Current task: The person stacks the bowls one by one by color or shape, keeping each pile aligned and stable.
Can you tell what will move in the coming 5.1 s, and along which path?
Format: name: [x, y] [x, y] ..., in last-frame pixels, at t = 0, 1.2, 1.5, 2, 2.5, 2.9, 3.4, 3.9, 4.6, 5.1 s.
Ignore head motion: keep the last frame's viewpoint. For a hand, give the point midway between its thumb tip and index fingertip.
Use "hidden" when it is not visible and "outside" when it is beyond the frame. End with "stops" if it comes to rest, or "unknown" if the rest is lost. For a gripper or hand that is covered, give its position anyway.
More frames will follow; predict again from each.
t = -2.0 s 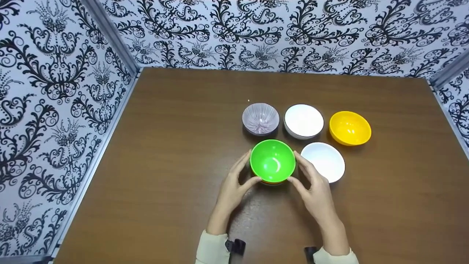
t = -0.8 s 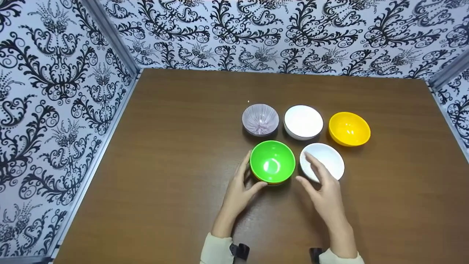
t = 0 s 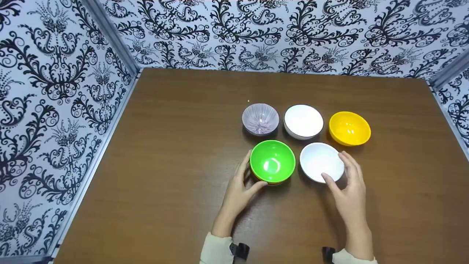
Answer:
white plastic bowl: [322, 163] [322, 163] [322, 163] [321, 163] [321, 163] [322, 161] [322, 159] [321, 156] [318, 154] [309, 153]

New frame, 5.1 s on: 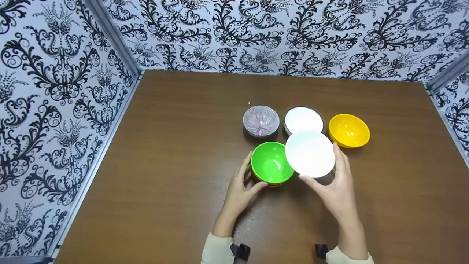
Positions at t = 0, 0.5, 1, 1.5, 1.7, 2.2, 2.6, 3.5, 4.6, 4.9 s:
white plastic bowl: [310, 154] [293, 154] [283, 156] [277, 158] [275, 159] stops
right hand: [320, 161] [303, 162] [292, 163] [286, 164] [285, 164] [283, 166] [283, 166] [282, 166] [286, 167] [287, 167]

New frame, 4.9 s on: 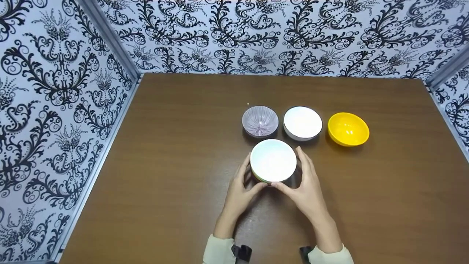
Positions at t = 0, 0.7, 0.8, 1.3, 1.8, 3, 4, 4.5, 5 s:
right hand: [287, 167] [294, 167] [295, 167] [300, 166] [305, 165] [330, 163] [346, 160] [351, 160] [354, 160]

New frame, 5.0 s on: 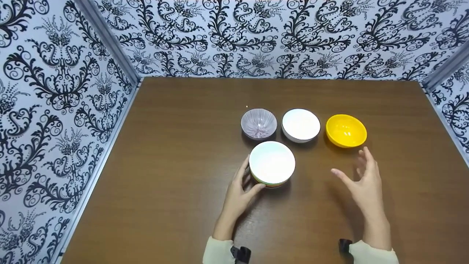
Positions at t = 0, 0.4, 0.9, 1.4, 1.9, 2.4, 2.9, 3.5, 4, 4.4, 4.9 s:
right hand: [352, 161] [353, 161] [354, 160] [355, 159] [357, 155] [358, 152] [358, 144] [356, 134] stops

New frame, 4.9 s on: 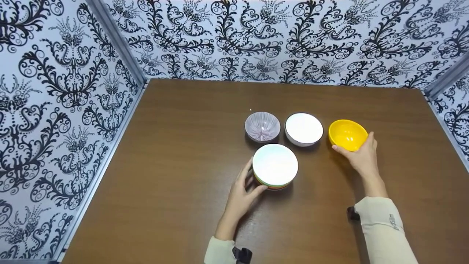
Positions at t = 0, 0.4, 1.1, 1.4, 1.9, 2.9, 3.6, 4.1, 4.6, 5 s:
yellow plastic bowl: [348, 136] [348, 136] [351, 135] [353, 135] [355, 135] [349, 134] [340, 134] [328, 136] [317, 136] [312, 138]
right hand: [356, 140] [356, 140] [358, 140] [361, 140] [363, 140] [358, 139] [348, 139] [336, 140] [326, 141] [321, 141]

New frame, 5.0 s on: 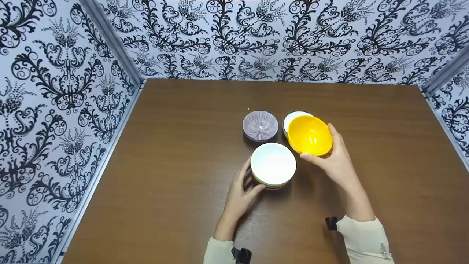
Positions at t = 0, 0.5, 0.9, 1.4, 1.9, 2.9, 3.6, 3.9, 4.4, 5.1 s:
yellow plastic bowl: [310, 136] [304, 137] [295, 141] [284, 149] [276, 156] [273, 161] stops
right hand: [319, 140] [312, 141] [303, 145] [292, 153] [283, 159] [280, 164] unknown

